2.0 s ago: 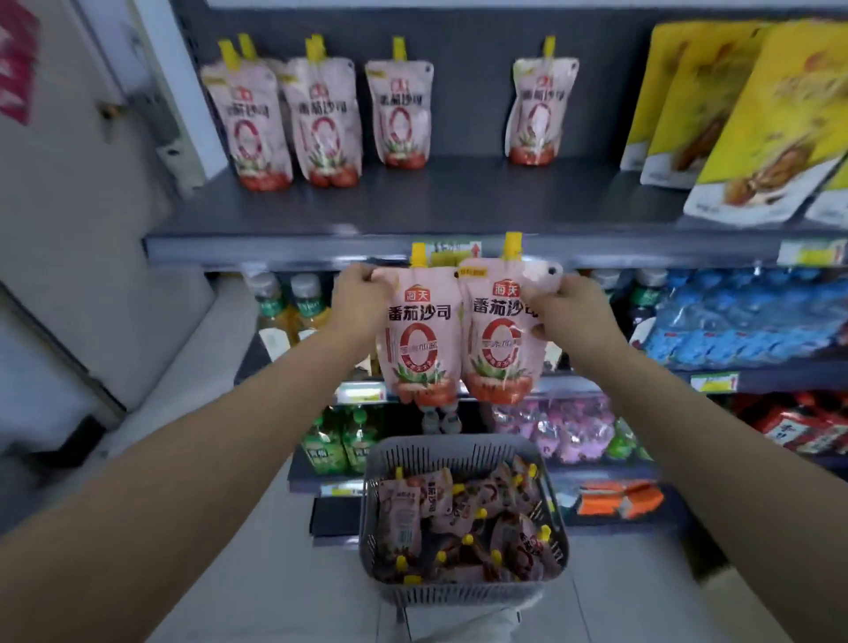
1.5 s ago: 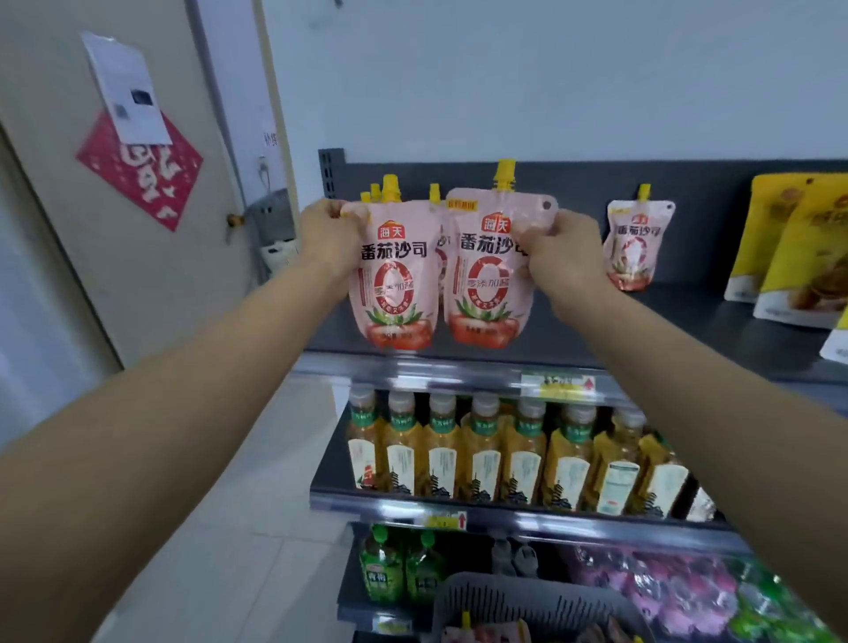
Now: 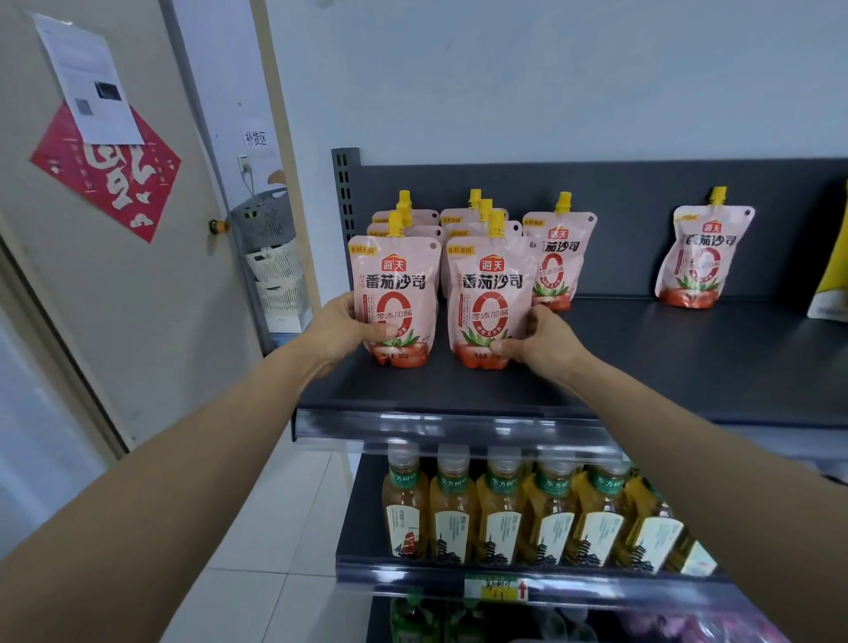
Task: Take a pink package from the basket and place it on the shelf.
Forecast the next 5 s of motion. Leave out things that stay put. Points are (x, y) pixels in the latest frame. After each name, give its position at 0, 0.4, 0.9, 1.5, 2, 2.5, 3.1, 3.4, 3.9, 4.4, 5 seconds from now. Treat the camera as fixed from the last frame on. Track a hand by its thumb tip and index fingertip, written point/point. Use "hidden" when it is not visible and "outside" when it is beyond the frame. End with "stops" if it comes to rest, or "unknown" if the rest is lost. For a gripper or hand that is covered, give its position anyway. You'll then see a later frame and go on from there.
pink ketchup pouch: (395, 298) (413, 302) stops
pink ketchup pouch: (490, 300) (476, 283) stops
pink ketchup pouch: hidden hidden hidden hidden hidden outside outside outside outside (695, 535) (446, 329)
pink ketchup pouch: outside outside outside outside outside outside outside outside outside outside (689, 342)
left hand: (395, 337)/(390, 306) (384, 303)/(361, 287) (640, 584)/(625, 547) outside outside outside outside outside (647, 615)/(650, 630) (669, 436)/(681, 457) (418, 223)/(423, 232)
right hand: (489, 346)/(508, 317) (557, 340)/(568, 321) (692, 592)/(683, 585) outside outside outside outside outside outside outside (683, 257)/(681, 270)

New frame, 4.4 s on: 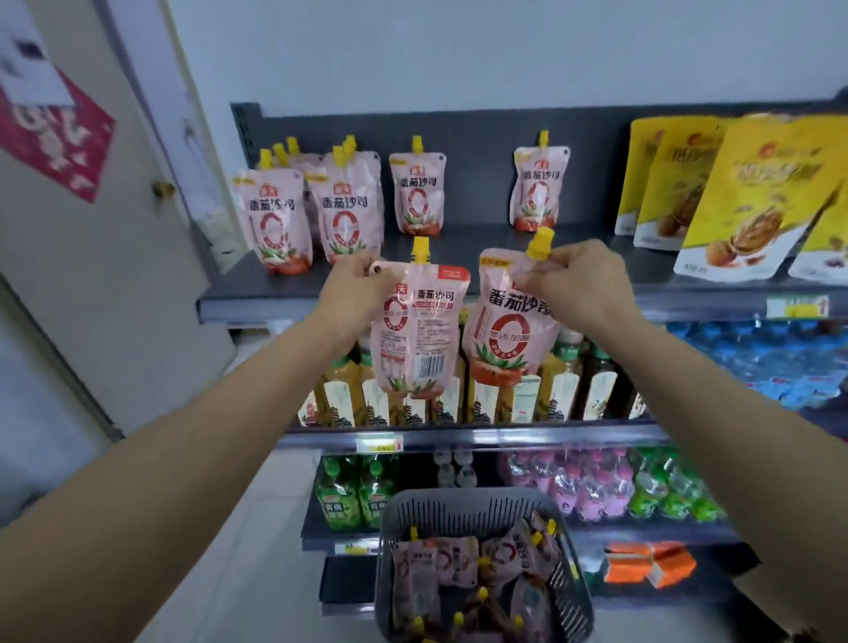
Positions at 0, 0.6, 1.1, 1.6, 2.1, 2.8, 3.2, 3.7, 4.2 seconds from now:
pink ketchup pouch: (417, 329) (284, 224) (253, 246) (264, 243) (265, 244) (268, 237) (279, 240) stops
pink ketchup pouch: (511, 318) (403, 210) (363, 216) (339, 226) (340, 227) (341, 227) (333, 227) stops
left hand: (397, 269)/(395, 276) (241, 142)/(238, 146) (206, 165)/(206, 171) (252, 180)/(255, 181) (261, 177)/(232, 192) (267, 232)/(252, 214) (274, 234)/(249, 208) (274, 246)/(258, 222) (256, 199)/(223, 177)
right hand: (515, 269)/(524, 284) (399, 158)/(408, 168) (358, 168)/(360, 172) (333, 186)/(336, 183) (334, 209)/(366, 187) (342, 251)/(349, 229) (335, 251)/(344, 228) (330, 252)/(343, 231) (378, 244)/(396, 235)

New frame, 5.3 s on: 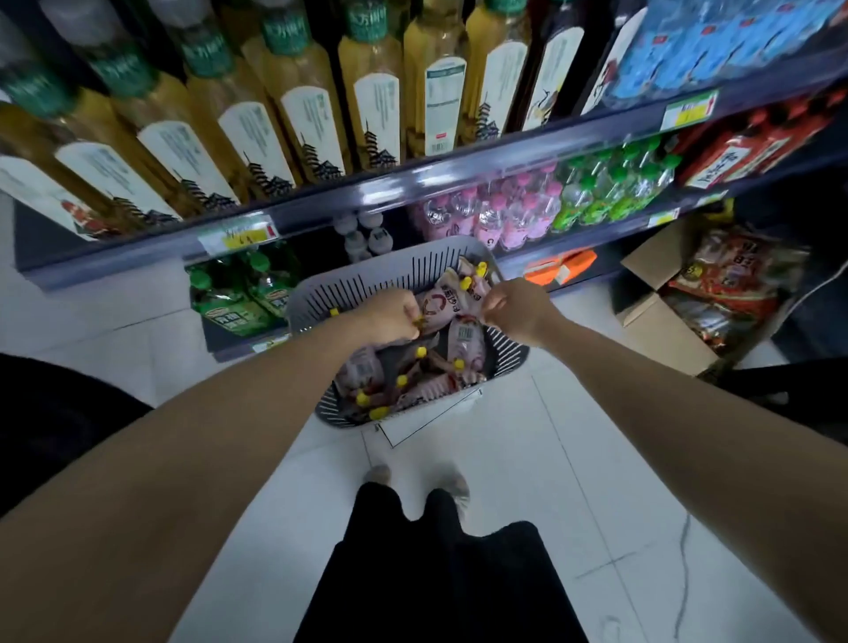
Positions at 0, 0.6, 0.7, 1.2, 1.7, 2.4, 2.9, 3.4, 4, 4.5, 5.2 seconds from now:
pink ketchup pouch: hidden (407, 361) (408, 359) (411, 340) (389, 321) (335, 158) hidden hidden outside outside outside
pink ketchup pouch: hidden (434, 376) (436, 375) (443, 366) (456, 345) (498, 198) hidden hidden outside outside outside
left hand: (417, 334)/(417, 323) (400, 364)/(408, 340) (408, 363)/(412, 343) (402, 335)/(399, 331) (383, 311)/(384, 310) (322, 96)/(335, 85) unknown
right hand: (486, 312)/(482, 312) (467, 364)/(461, 355) (465, 371)/(464, 364) (455, 363)/(472, 360) (478, 345)/(483, 353) (539, 130)/(542, 159) unknown

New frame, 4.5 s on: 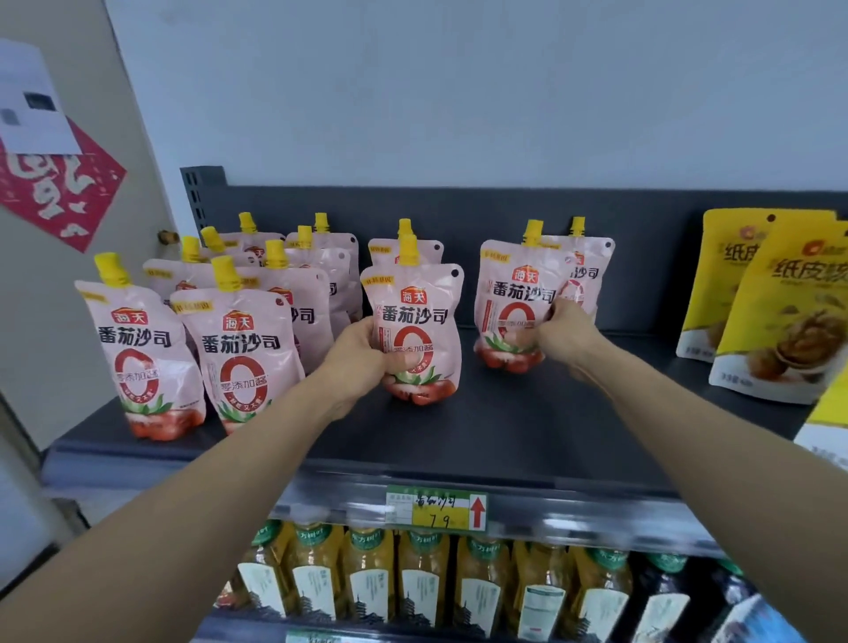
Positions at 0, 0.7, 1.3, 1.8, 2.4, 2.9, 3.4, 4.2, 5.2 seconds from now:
pink ketchup pouch: (413, 331) (395, 338) (411, 316) (401, 306) (403, 279) stops
pink ketchup pouch: (518, 305) (494, 290) stops
left hand: (419, 361)/(416, 332) (400, 365)/(392, 333) (413, 342)/(393, 314) (396, 335)/(378, 313) (439, 406)/(445, 380) outside outside outside outside
right hand: (508, 342)/(512, 314) (487, 318)/(506, 296) (504, 335)/(508, 313) (481, 357)/(478, 340) (485, 456)/(474, 441) outside outside outside outside

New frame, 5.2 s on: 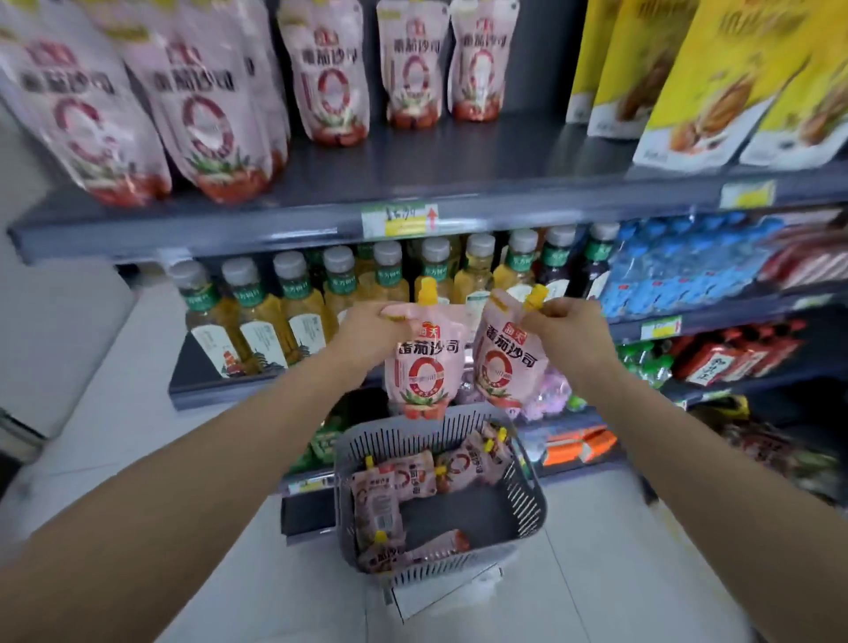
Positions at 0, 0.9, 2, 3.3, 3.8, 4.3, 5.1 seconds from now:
pink ketchup pouch: (424, 358) (354, 80) (329, 104) (334, 94) (332, 60) stops
pink ketchup pouch: (509, 350) (509, 55) (434, 90) (417, 67) stops
left hand: (421, 325)/(422, 313) (331, 0)/(335, 1) (334, 124)/(308, 105) (329, 125)/(311, 123) (359, 144)/(348, 124) (392, 431)/(395, 428) (386, 501)/(361, 479)
right hand: (518, 319)/(532, 338) outside (436, 118)/(435, 93) (452, 82)/(463, 73) (431, 173)/(425, 176) (454, 424)/(451, 428) (438, 488)/(438, 491)

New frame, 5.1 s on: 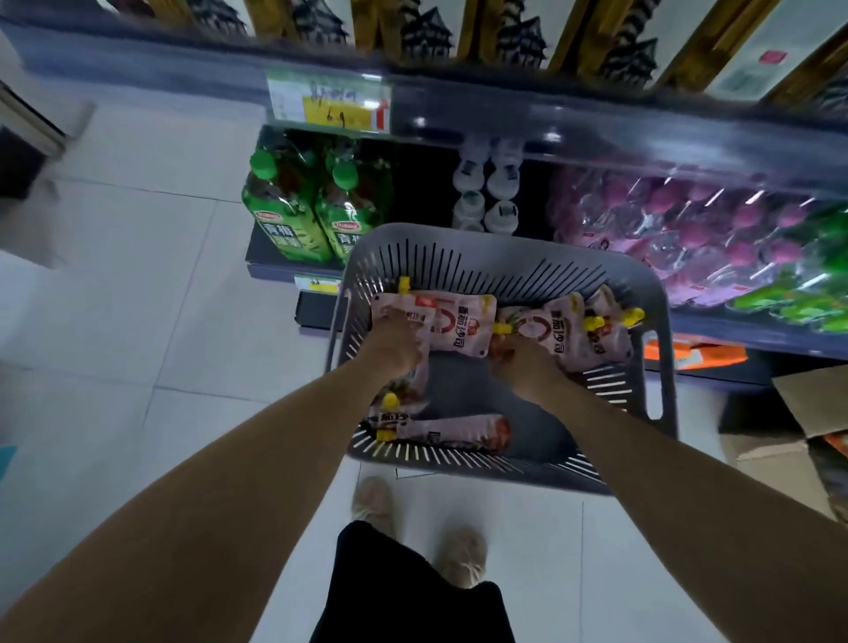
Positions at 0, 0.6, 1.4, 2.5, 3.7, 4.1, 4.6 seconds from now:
pink ketchup pouch: (404, 339) (399, 338) (420, 315) hidden hidden hidden hidden
pink ketchup pouch: (460, 323) (453, 316) (541, 336) hidden hidden hidden hidden
left hand: (413, 350)/(387, 307) (420, 351)/(380, 302) (428, 314)/(421, 274) unknown
right hand: (495, 360)/(492, 362) (484, 347)/(473, 339) (523, 304)/(515, 285) unknown

